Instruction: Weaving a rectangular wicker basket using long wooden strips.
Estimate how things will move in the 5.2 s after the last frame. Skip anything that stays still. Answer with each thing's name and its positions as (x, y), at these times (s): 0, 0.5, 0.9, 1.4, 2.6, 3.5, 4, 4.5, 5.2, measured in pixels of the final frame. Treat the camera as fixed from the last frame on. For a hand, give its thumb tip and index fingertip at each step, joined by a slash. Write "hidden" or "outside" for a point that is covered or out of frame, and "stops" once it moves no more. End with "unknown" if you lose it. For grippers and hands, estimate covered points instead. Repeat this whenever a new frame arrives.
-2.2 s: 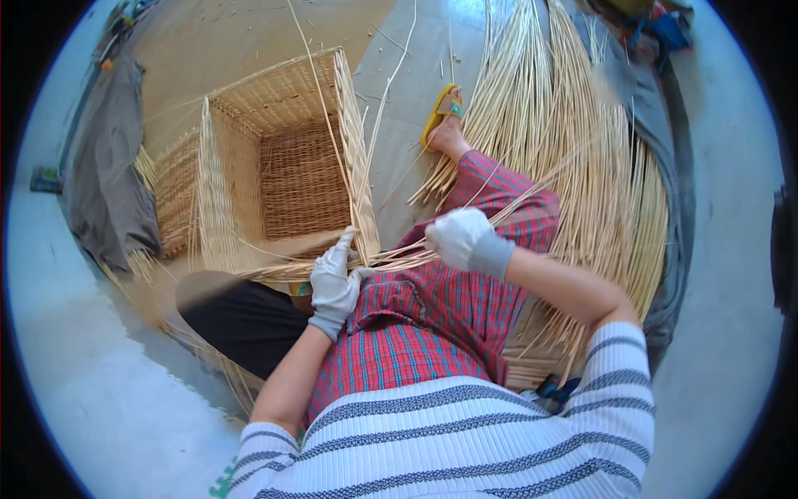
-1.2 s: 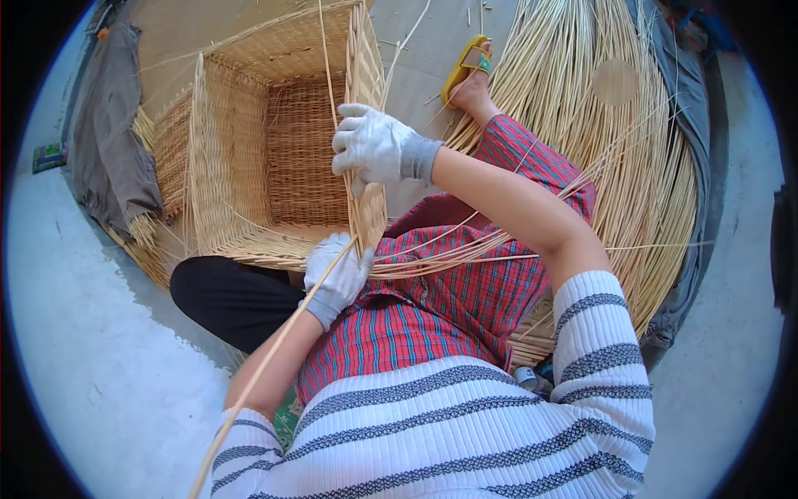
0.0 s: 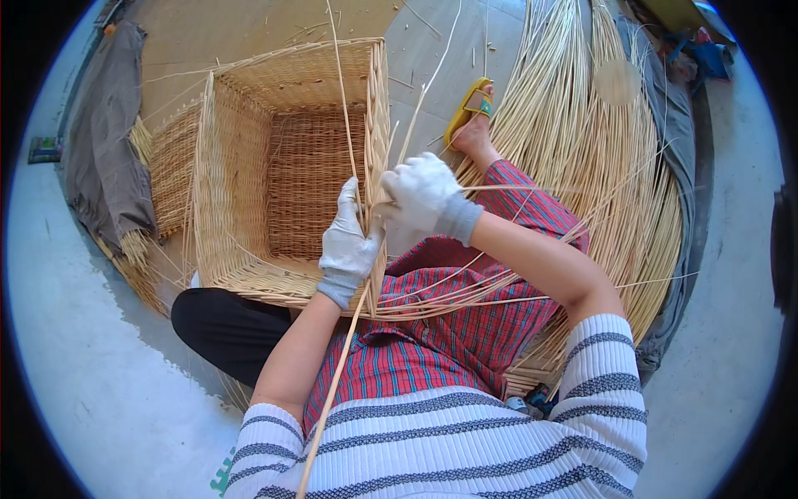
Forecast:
rectangular wicker basket: (294, 175) (302, 172) (307, 166) (312, 170) (306, 168) (316, 162) (308, 170) stops
long thick wicker strip: (332, 393) (332, 393) (332, 393) (332, 393) (332, 393) (332, 393) (332, 393) (332, 393) (337, 111)
left hand: (377, 220)/(347, 177) (372, 192)/(364, 176) (380, 184)/(379, 198) (387, 198)/(381, 183) (348, 202)/(351, 202) (371, 195)/(371, 187) (370, 208)/(373, 191) (363, 216)/(358, 191) (353, 210)/(348, 206)
right hand: (388, 212)/(401, 192) (407, 188)/(407, 176) (391, 221)/(388, 191) (432, 223)/(422, 217) (361, 207)/(365, 183) (387, 205)/(389, 182) (351, 293)/(373, 280) (353, 285)/(368, 276) (356, 287)/(378, 272)

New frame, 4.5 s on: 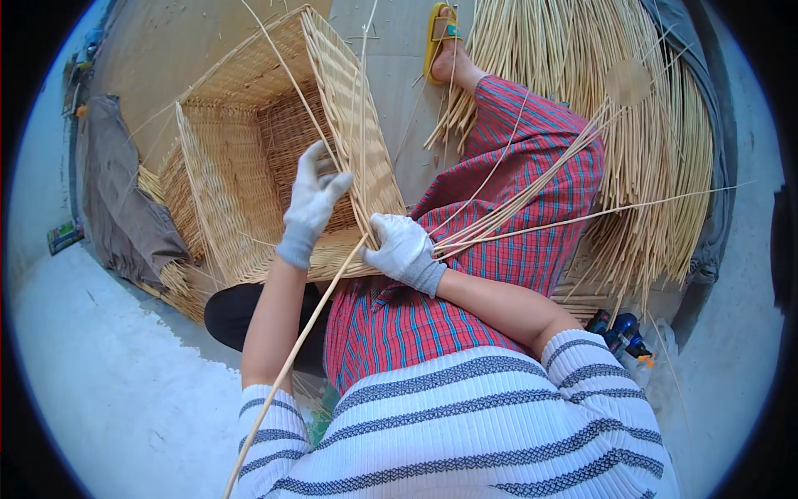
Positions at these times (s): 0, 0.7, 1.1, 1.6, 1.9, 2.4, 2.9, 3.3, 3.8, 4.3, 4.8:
rectangular wicker basket: (284, 152) (282, 148) (269, 152) (259, 162) (266, 163) (263, 176) (267, 156) (269, 149) (275, 145) (274, 152) (274, 156)
long thick wicker strip: (287, 364) (263, 91) (309, 52) (315, 10) (280, 81) (397, 56) (230, 202) (281, 205) (285, 190) (336, 63) hidden
left hand: (349, 175)/(341, 153) (341, 173)/(336, 170) (368, 173)/(350, 148) (376, 173)/(352, 136) (380, 177)/(360, 139) (369, 170)/(348, 135) (232, 132)/(213, 108) (317, 160)/(325, 143) (335, 146)/(337, 131) (345, 88)/(315, 80) (381, 192)/(357, 193)
right hand: (364, 245)/(378, 232) (366, 247)/(388, 226) (306, 20)/(306, 32) (342, 10)/(351, 10) (340, 62)/(344, 63) (431, 19)/(408, 31) (341, 288)/(327, 192) (347, 241)/(325, 218) (360, 135)/(352, 114) (417, 45)/(403, 41) (316, 93)/(351, 91)

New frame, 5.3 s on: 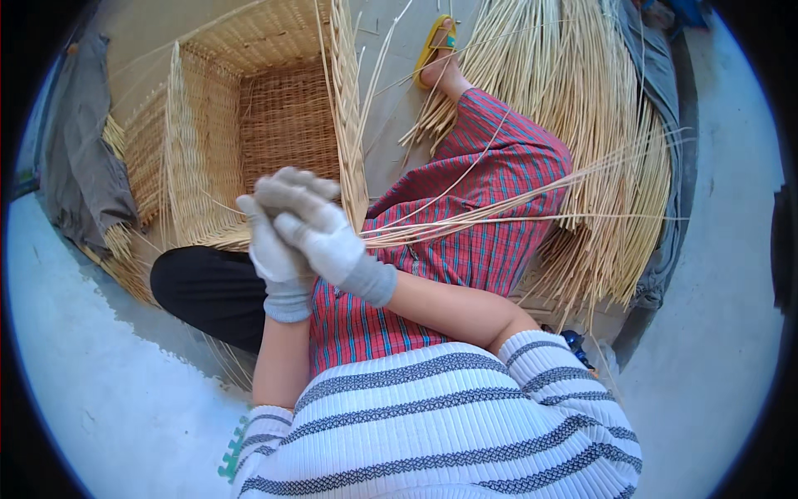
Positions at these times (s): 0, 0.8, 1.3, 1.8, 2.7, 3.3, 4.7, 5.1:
rectangular wicker basket: (264, 125) (264, 125) (264, 125) (264, 125) (264, 125) (263, 125) (278, 136) (283, 126)
thin pale wicker strip: (389, 35) (389, 35) (389, 35) (389, 35) (389, 35) (389, 35) (389, 35) (419, 67)
white work glove: hidden (373, 260) (384, 231) (401, 254) (331, 161) (486, 301) (500, 302) (500, 302)
left hand: (241, 205)/(288, 170) (291, 197)/(324, 190) (296, 179)/(312, 177) (329, 228)/(346, 191) (364, 217)/(364, 200) (361, 238)/(340, 226) (365, 241)/(339, 241) (344, 184)/(323, 161)
right hand: (278, 230)/(267, 194) (343, 227)/(284, 198) (351, 187)/(296, 179) (363, 210)/(315, 232) (368, 178)/(362, 144) (505, 303)/(496, 279) (382, 140)/(393, 133) (388, 112)/(389, 109)

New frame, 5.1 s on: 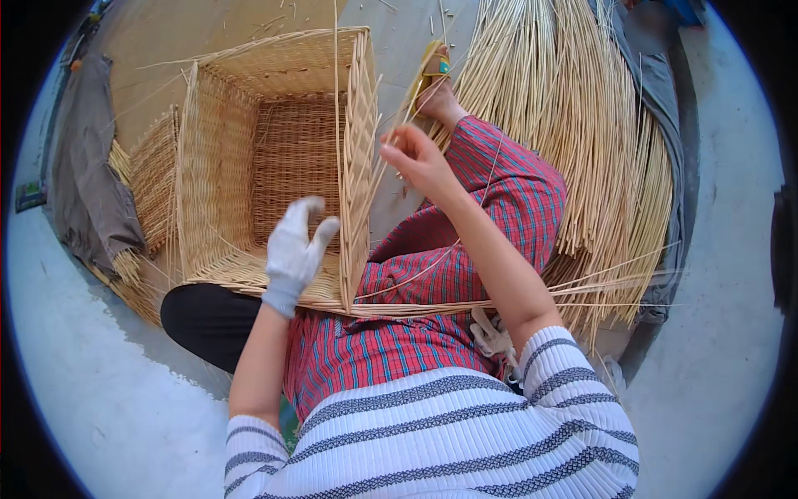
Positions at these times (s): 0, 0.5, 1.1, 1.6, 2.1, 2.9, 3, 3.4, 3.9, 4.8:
rectangular wicker basket: (277, 168) (278, 167) (273, 174) (272, 171) (272, 169) (277, 159) (275, 158) (276, 155) (276, 160) (281, 149)
thin pale wicker strip: (405, 106) (320, 72) (305, 56) (337, 73) (491, 97) (506, 183) (553, 136) hidden hidden hidden
left hand: (338, 225)/(318, 201) (361, 184)/(340, 139) (364, 179)/(340, 146) (364, 179)/(342, 144) (364, 144)/(356, 147) (359, 146)/(350, 149) (359, 151)/(350, 148) (354, 165)/(351, 152) (369, 163)/(358, 168) (330, 155)/(324, 155)
right hand: (379, 151)/(380, 147) (329, 257)/(363, 242) (354, 157)/(352, 136) (370, 158)/(382, 139) (383, 127)/(385, 122) (412, 195)/(398, 188) (421, 181)/(413, 181) (409, 157)/(398, 142) (384, 154)/(395, 147) (334, 165)/(346, 141)

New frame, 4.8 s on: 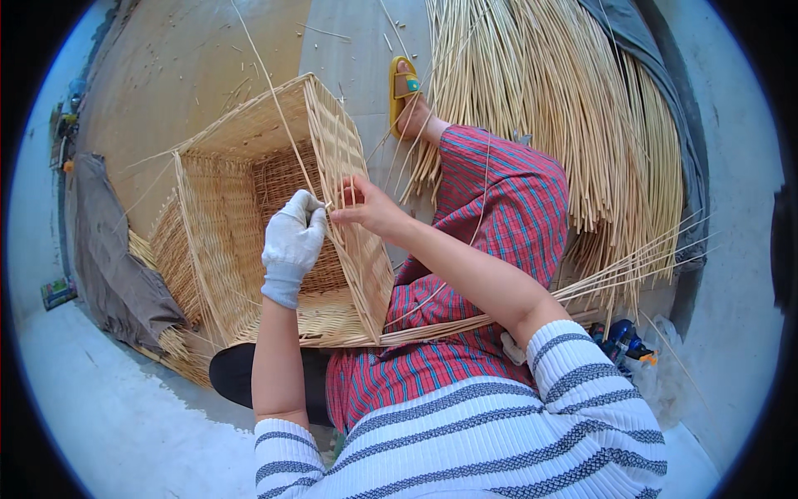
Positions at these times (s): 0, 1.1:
left hand: (320, 210)/(316, 211) (332, 207)/(330, 203)
right hand: (329, 215)/(335, 188) (331, 238)/(344, 192)

